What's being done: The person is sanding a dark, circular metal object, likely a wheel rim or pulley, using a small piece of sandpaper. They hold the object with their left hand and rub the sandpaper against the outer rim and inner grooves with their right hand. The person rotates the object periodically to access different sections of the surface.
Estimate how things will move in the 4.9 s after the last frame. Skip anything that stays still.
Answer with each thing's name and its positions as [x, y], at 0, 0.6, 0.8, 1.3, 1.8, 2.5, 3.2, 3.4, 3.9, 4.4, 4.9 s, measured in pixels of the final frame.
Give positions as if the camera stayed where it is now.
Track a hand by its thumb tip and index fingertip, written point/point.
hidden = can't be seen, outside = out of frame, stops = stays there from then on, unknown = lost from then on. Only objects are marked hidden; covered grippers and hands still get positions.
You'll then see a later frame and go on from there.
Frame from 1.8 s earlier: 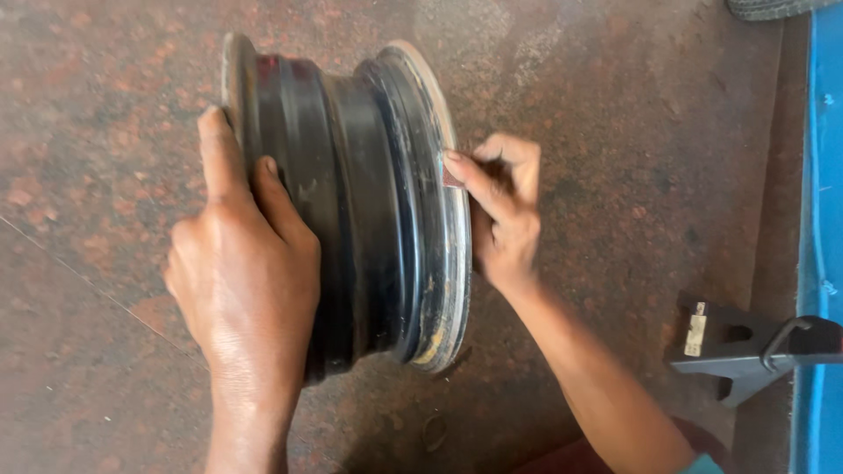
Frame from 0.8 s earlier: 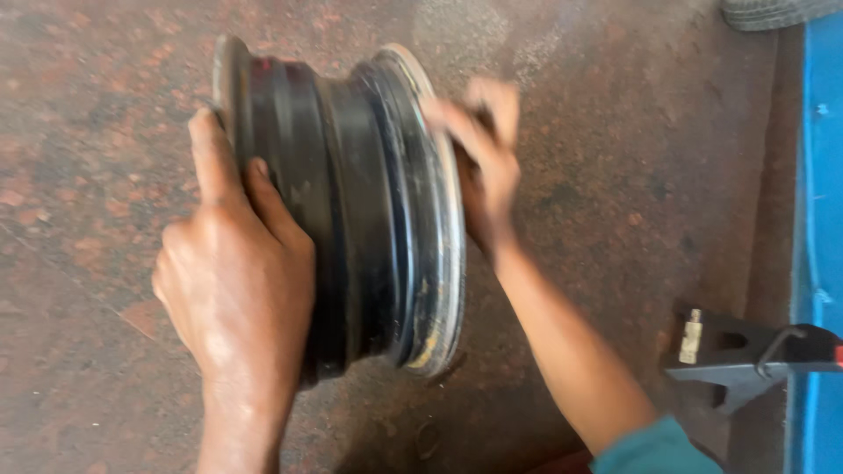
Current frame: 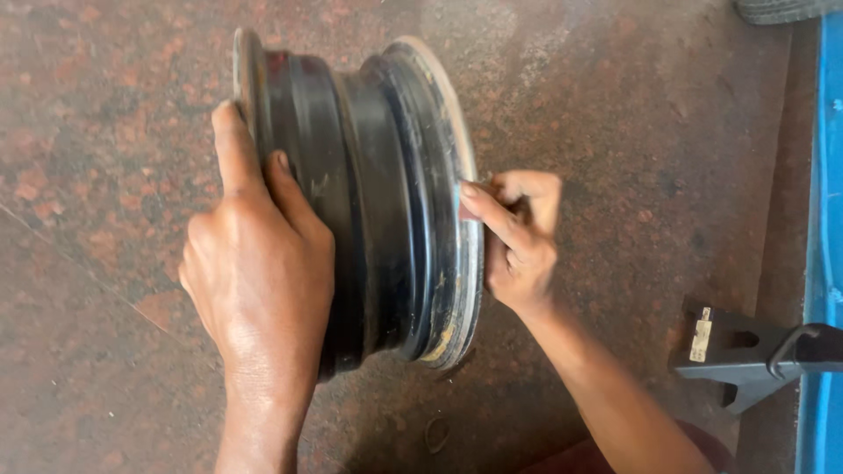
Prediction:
black metal wheel rim: [357, 205] [353, 206] [357, 215] [359, 211] [353, 213] [365, 217] [347, 209] [348, 215] [345, 235] [373, 293] [372, 281]
small piece of reddish sandpaper: [469, 204] [464, 207] [449, 159] [465, 211] [447, 179] [466, 202] [550, 347] [537, 353] [467, 347] [498, 251] [493, 228]
left hand: [261, 161]/[206, 108] [257, 158]/[203, 108] [260, 149]/[210, 101] [265, 161]/[214, 108] [256, 160]/[207, 108] [275, 167]/[219, 112] [262, 152]/[215, 95] [263, 155]/[205, 94] [285, 296]/[271, 310] [295, 201]/[266, 205] [299, 188]/[268, 190]
right hand: [457, 190]/[459, 180] [451, 199]/[453, 191] [449, 178]/[448, 167] [454, 201]/[457, 190] [439, 192]/[444, 181] [447, 187]/[451, 181] [553, 354]/[553, 332] [542, 365]/[542, 344] [487, 318]/[465, 317] [498, 254]/[486, 252] [492, 237]/[490, 259]

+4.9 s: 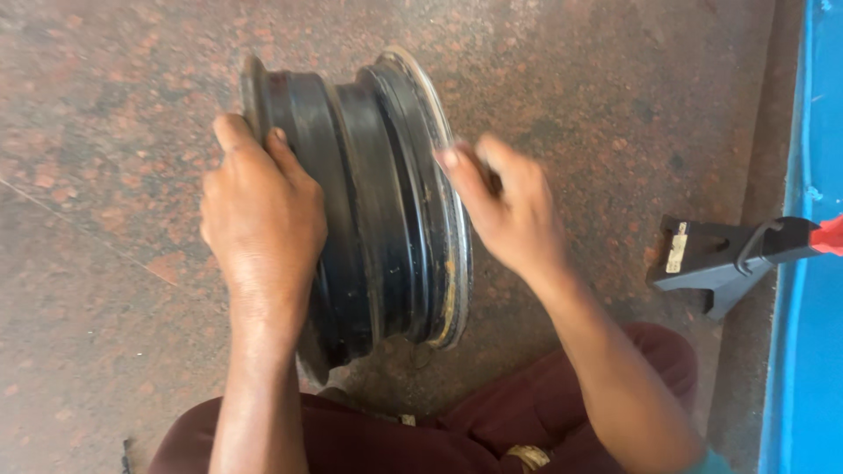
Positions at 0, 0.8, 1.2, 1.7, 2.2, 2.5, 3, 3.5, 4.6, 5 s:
black metal wheel rim: [356, 213] [369, 200] [361, 208] [359, 213] [360, 216] [368, 212] [365, 194] [365, 204] [354, 201] [362, 204]
small piece of reddish sandpaper: [456, 154] [473, 67] [491, 130] [460, 167] [449, 128] [450, 116] [464, 125] [453, 165] [438, 118] [440, 99]
left hand: [278, 136]/[252, 142] [295, 133]/[273, 143] [285, 131]/[272, 142] [283, 126]/[265, 131] [280, 124]/[269, 129] [310, 142]/[276, 102] [314, 135]/[245, 86] [310, 141]/[245, 92] [300, 135]/[245, 88] [280, 139]/[248, 78]
right hand: [453, 161]/[458, 184] [456, 77]/[481, 112] [492, 140]/[492, 116] [499, 175]/[446, 167] [481, 159]/[443, 147] [467, 132]/[445, 118] [497, 148]/[463, 128] [486, 179]/[451, 160] [463, 155]/[439, 142] [441, 135]/[437, 122]

